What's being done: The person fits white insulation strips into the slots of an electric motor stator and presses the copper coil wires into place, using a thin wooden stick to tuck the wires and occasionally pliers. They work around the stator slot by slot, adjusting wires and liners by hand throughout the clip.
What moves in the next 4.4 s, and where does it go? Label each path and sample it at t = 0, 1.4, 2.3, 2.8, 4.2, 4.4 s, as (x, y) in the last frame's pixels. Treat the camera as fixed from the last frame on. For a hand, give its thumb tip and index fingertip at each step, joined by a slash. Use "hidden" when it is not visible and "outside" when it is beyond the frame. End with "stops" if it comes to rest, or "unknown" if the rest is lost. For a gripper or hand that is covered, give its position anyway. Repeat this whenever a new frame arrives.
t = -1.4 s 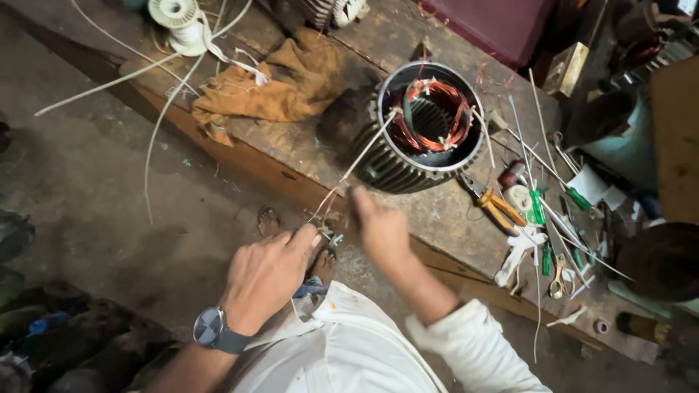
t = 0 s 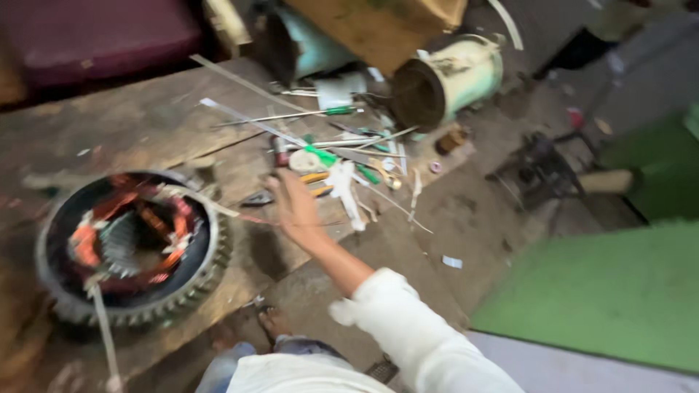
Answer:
flat metal scraping blade: hidden (285, 249) (267, 283) (256, 303) (268, 311) (223, 245)
white-sleeved copper lead wire: (227, 211) (228, 236) (212, 249) (195, 268) (211, 267) (203, 248)
left hand: (53, 314)/(66, 320) (251, 269)/(246, 268) (226, 322)/(227, 321) (217, 349)/(211, 338) (236, 340)/(227, 331) (245, 331)/(234, 315)
right hand: (268, 180)/(271, 168) (275, 284)/(280, 286) (274, 283)/(261, 275) (253, 294)/(247, 284) (261, 300)/(242, 294) (255, 273)/(250, 268)

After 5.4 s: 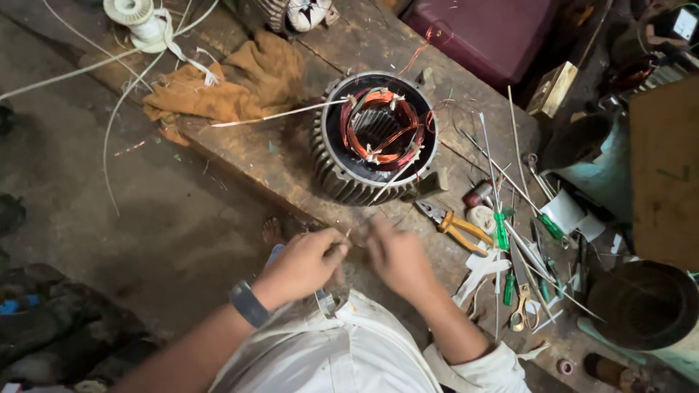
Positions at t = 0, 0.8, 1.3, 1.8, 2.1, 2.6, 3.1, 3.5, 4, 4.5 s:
flat metal scraping blade: hidden hidden (378, 233) (364, 234) (368, 220) (375, 194) (373, 198) (395, 218) (392, 223) (389, 228)
left hand: (346, 253)/(348, 247) (324, 261)/(324, 241) (325, 252)/(333, 229) (322, 250)/(328, 233) (323, 253)/(326, 238) (313, 249)/(329, 235) (322, 265)/(325, 238) (317, 243)/(332, 231) (314, 249)/(325, 232) (326, 245)/(332, 239)
right hand: (367, 240)/(370, 227) (353, 248)/(357, 232) (385, 244)/(384, 226) (367, 237)/(370, 219) (349, 251)/(352, 240) (367, 220)/(379, 210) (362, 219)/(370, 220) (387, 220)/(394, 216) (363, 225)/(369, 220) (376, 228)/(378, 220)

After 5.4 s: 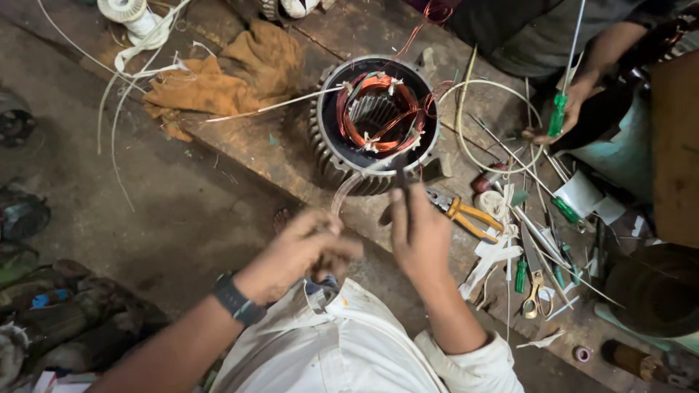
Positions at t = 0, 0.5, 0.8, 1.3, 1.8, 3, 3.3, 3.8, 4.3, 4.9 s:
flat metal scraping blade: (404, 191) hidden hidden hidden (391, 214) (369, 253) (363, 264) (380, 246) (398, 227) (382, 199)
white-sleeved copper lead wire: (365, 171) (369, 175) (379, 177) (369, 180) (375, 176) (382, 186) (377, 183) (382, 177) (387, 172) (382, 176)
left hand: (328, 239)/(335, 229) (310, 240)/(314, 229) (330, 248)/(330, 241) (307, 243)/(318, 230) (347, 254)/(349, 231) (330, 241)/(341, 227) (321, 254)/(331, 236) (318, 251)/(327, 240) (344, 249)/(350, 238) (319, 252)/(332, 229)
right hand: (391, 209)/(394, 208) (354, 227)/(359, 218) (362, 237)/(363, 219) (343, 242)/(350, 215) (375, 216)/(385, 207) (390, 250)/(389, 236) (373, 252)/(367, 233) (383, 241)/(377, 230) (385, 229)/(387, 216) (376, 217)/(385, 216)

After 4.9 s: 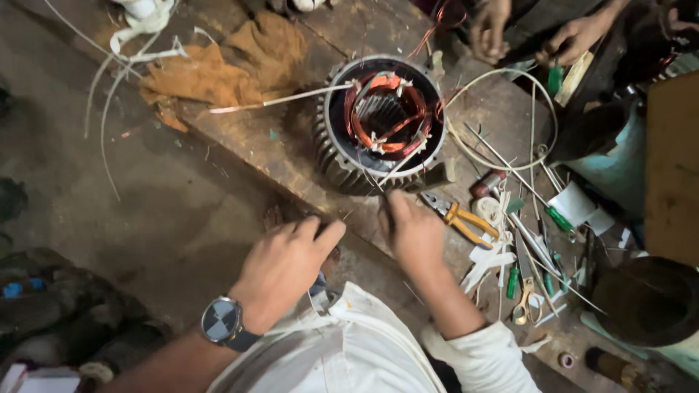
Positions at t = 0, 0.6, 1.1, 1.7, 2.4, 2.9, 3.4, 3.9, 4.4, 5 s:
flat metal scraping blade: (383, 201) (367, 248) (372, 226) (378, 199) (411, 202) (381, 203) (371, 224) (361, 245) (369, 229) (377, 209)
white-sleeved copper lead wire: (387, 178) (388, 175) (392, 171) (387, 171) (398, 165) (387, 172) (389, 177) (380, 178) (383, 174) (387, 171)
left hand: (320, 252)/(333, 229) (323, 248)/(326, 240) (325, 252)/(337, 231) (327, 249)/(327, 230) (332, 228)/(340, 213) (323, 248)/(336, 228) (339, 238)/(341, 235) (327, 250)/(335, 233) (325, 246)/(328, 239) (328, 249)/(332, 232)
right hand: (377, 218)/(386, 218) (367, 242)/(369, 235) (372, 225)/(373, 211) (363, 233)/(368, 218) (395, 219)/(401, 213) (368, 227)/(376, 220) (368, 238)/(372, 224) (363, 233)/(370, 221) (359, 232)/(367, 221) (365, 224)/(376, 218)

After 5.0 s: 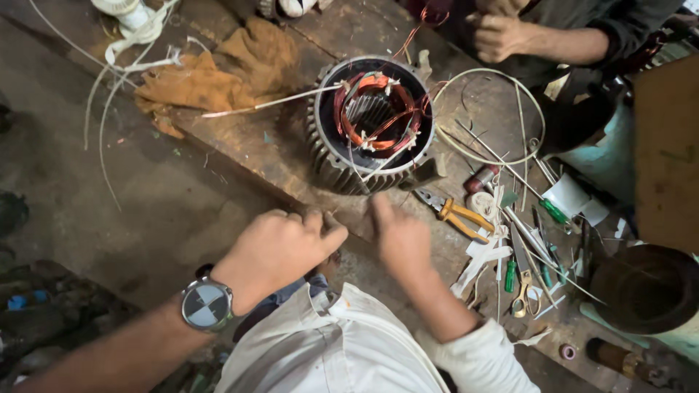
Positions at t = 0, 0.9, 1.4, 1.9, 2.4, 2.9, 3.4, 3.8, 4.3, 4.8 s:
flat metal scraping blade: (370, 207) (406, 178) (377, 201) (390, 202) (404, 202) (419, 203) (380, 237) (416, 238) (449, 239) (455, 249)
white-sleeved copper lead wire: (377, 169) (372, 164) (374, 173) (378, 176) (370, 176) (387, 161) (373, 175) (369, 176) (371, 188) (371, 188)
left hand: (321, 248)/(325, 231) (316, 238)/(324, 220) (314, 250)/(324, 231) (324, 242)/(322, 233) (317, 248)/(324, 233) (361, 217)/(364, 175) (333, 217)/(336, 223) (314, 235)/(314, 233) (237, 247)/(230, 230) (232, 182)/(231, 176)
right hand: (359, 223)/(369, 217) (391, 211)/(398, 208) (357, 227)/(362, 214) (356, 242)/(359, 225) (347, 231)/(356, 218) (399, 221)/(401, 221) (368, 227)/(373, 219) (350, 227)/(359, 212) (429, 253)/(434, 249) (450, 212)/(463, 204)

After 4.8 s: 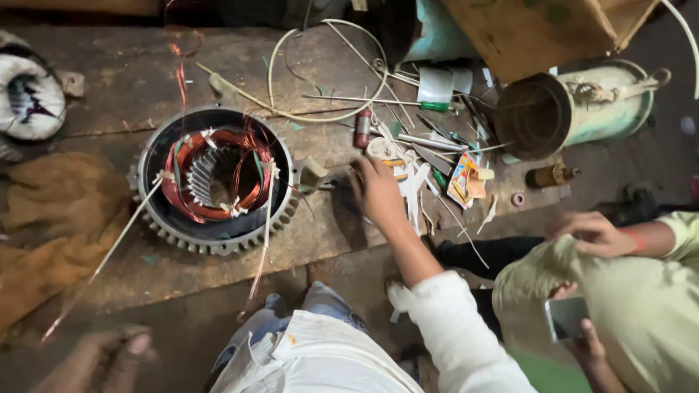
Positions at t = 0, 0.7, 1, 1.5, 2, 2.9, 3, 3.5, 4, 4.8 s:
flat metal scraping blade: (374, 211) (387, 217) (393, 220) stops
long cream insulation sleeving: (384, 63) (413, 67) (417, 85) (428, 123) stops
folded orange banknotes: hidden hidden hidden hidden hidden (490, 257) (492, 269) (492, 282) (485, 307) (450, 261)
purple banknote: hidden hidden hidden hidden hidden hidden hidden hidden (493, 277) (561, 281)
left hand: (138, 330)/(134, 322) (375, 187)/(383, 139) (357, 205)/(352, 201) (382, 225)/(384, 180) (393, 242)/(398, 213) (427, 268)/(437, 233) (447, 280)/(488, 267) (489, 276)/(490, 275) (487, 265)/(483, 271) (453, 268)/(455, 254)
right hand: (352, 174)/(356, 159) (395, 150)/(391, 133) (431, 179)/(431, 161) (629, 253)/(586, 228) (644, 246)/(608, 232) (502, 255)/(483, 254) (499, 269)/(482, 271) (504, 295)/(515, 286) (517, 293)/(513, 286) (572, 290)/(574, 288)

